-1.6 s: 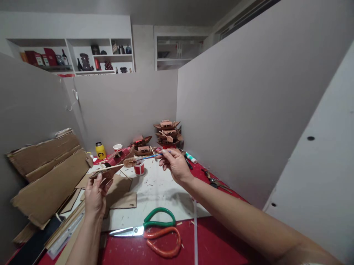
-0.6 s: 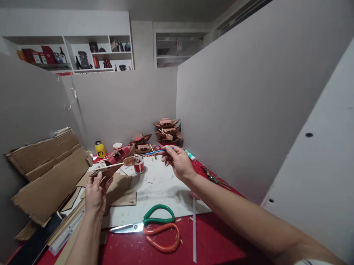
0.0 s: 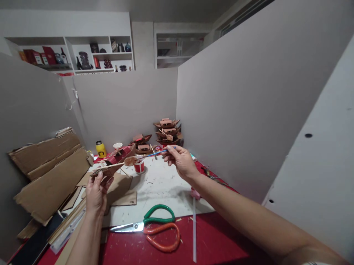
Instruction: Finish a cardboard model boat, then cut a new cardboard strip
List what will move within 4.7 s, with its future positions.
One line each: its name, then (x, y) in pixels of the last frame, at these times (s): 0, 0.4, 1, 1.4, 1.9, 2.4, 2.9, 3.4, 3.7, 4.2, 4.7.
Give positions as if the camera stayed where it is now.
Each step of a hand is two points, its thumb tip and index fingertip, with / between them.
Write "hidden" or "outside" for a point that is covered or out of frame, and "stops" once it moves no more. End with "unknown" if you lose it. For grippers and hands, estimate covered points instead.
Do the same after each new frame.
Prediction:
cardboard model boat with red canopy and oar: (116, 160) (116, 160) (116, 161) (116, 160) (117, 160) (116, 160) (109, 159) (115, 158) (132, 161) (173, 181) (236, 193)
thin blue paintbrush: (157, 153) (155, 153) (152, 157) (153, 155) (155, 157) (157, 155) (146, 153) (142, 158) hidden hidden hidden
left hand: (103, 172)/(100, 170) (103, 172)/(101, 170) (104, 172)/(101, 169) (104, 172)/(101, 168) (104, 172)/(101, 168) (102, 172)/(99, 169) (96, 172)/(94, 171) (96, 173)/(94, 165) (106, 177)/(107, 166) (139, 192)/(135, 172) (137, 195)/(128, 182)
right hand: (167, 146)/(165, 150) (167, 146)/(164, 149) (161, 151)/(158, 155) (163, 150)/(160, 153) (165, 151)/(162, 154) (168, 149)/(165, 152) (150, 146)/(151, 150) (145, 154)/(145, 153) (160, 158)/(153, 151) (204, 194)/(185, 166) (277, 227)/(249, 177)

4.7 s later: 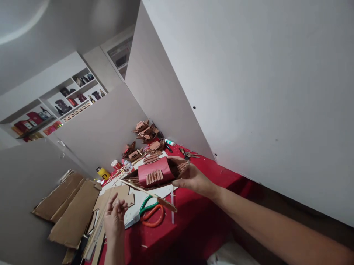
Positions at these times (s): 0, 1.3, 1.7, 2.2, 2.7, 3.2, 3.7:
cardboard model boat with red canopy and oar: (155, 174) (117, 173) (120, 174) (127, 176) (126, 175) (124, 175) (123, 177)
left hand: (121, 200)/(117, 194) (116, 198)/(113, 195) (109, 187)/(112, 186) (114, 188)/(115, 184) (116, 191)/(118, 186) (113, 189)/(114, 182) (112, 185)/(112, 179)
right hand: (173, 183)/(166, 159) (127, 179)/(127, 159) (128, 181)/(129, 163) (132, 182)/(133, 166) (134, 173)/(133, 169) (132, 174)/(131, 169) (130, 179)/(130, 171)

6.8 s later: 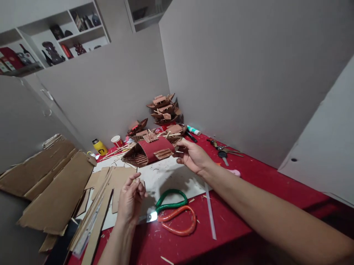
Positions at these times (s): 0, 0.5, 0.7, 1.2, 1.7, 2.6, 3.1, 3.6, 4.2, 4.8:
cardboard model boat with red canopy and oar: (152, 150) (149, 154) (144, 161) (139, 163) (124, 158) (127, 164) (119, 162) (110, 163) (117, 166) (131, 167)
left hand: (139, 179)/(139, 175) (140, 180)/(116, 164) (140, 176)/(118, 162) (133, 178)/(116, 167) (116, 177)/(101, 169) (115, 180)/(101, 168) (117, 180)/(95, 174) (113, 181)/(86, 180) (120, 183)/(94, 180) (129, 185)/(105, 179)
right hand: (176, 144)/(176, 144) (173, 146)/(171, 146) (170, 149)/(168, 149) (168, 148)/(165, 148) (167, 149)/(163, 148) (160, 168)/(155, 148) (155, 171)/(150, 161) (155, 172)/(149, 170) (155, 177)/(150, 177) (160, 166)/(154, 170)

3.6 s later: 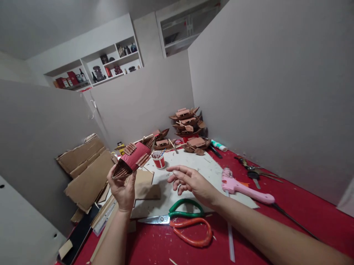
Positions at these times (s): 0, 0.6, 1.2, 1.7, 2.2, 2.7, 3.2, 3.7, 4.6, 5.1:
cardboard model boat with red canopy and oar: (134, 158) (140, 160) (150, 164) (152, 165) (165, 163) (171, 155) (169, 156) (163, 163) (163, 164) (149, 159)
left hand: (134, 172)/(115, 166) (140, 176)/(121, 168) (147, 180)/(129, 169) (149, 181)/(131, 168) (149, 181)/(138, 165) (142, 171)/(137, 165) (153, 175)/(143, 162) (159, 180)/(146, 163) (159, 179)/(147, 165) (141, 170)/(136, 166)
right hand: (172, 171)/(167, 171) (172, 175)/(167, 176) (178, 166)/(171, 170) (183, 159)/(177, 162) (187, 157)/(183, 159) (192, 152)/(189, 153) (191, 153)/(188, 155) (184, 159)/(181, 160) (184, 160)/(181, 161) (182, 159)/(177, 160)

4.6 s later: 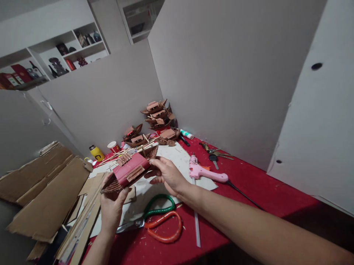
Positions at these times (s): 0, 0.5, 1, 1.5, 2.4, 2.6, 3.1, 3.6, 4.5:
cardboard model boat with red canopy and oar: (130, 169) (116, 166) (113, 166) (117, 170) (124, 172) (122, 173) (130, 172) (138, 164) (137, 188)
left hand: (127, 187)/(114, 173) (106, 181)/(102, 176) (100, 180)/(103, 177) (102, 184)/(105, 179) (114, 184)/(111, 173) (113, 185)/(108, 170) (122, 189)/(120, 177) (116, 185)/(122, 186) unknown
right hand: (150, 160)/(148, 162) (148, 161)/(144, 162) (146, 164)/(143, 163) (144, 169)/(144, 159) (152, 158)/(147, 155) (152, 159)/(147, 155) (155, 157)/(154, 161) (159, 157)/(159, 157) (154, 158)/(154, 161)

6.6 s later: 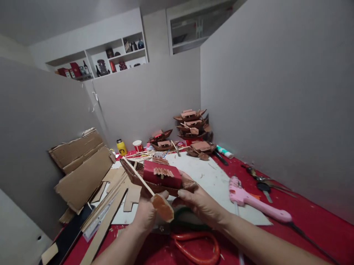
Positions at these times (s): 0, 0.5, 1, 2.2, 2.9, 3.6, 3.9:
cardboard model boat with red canopy and oar: (161, 177) (170, 156) (185, 142) (199, 142) (211, 139) (198, 142) (192, 147)
thin blue paintbrush: (162, 155) (162, 155) (162, 155) (162, 155) (161, 153) (147, 153) (133, 151)
red and white paper paint cup: (160, 158) (160, 158) (160, 158) (160, 158) (162, 158) (150, 157) (135, 154)
left hand: (167, 190)/(161, 179) (158, 183)/(150, 169) (147, 177)/(143, 170) (146, 176)/(142, 169) (165, 164)/(144, 153) (156, 154)/(138, 145) (141, 152)/(122, 145)
right hand: (177, 192)/(168, 168) (193, 169)/(186, 165) (205, 153)/(191, 154) (204, 151)/(206, 145) (215, 144)/(216, 143) (202, 150)/(208, 143) (195, 154)/(200, 146)

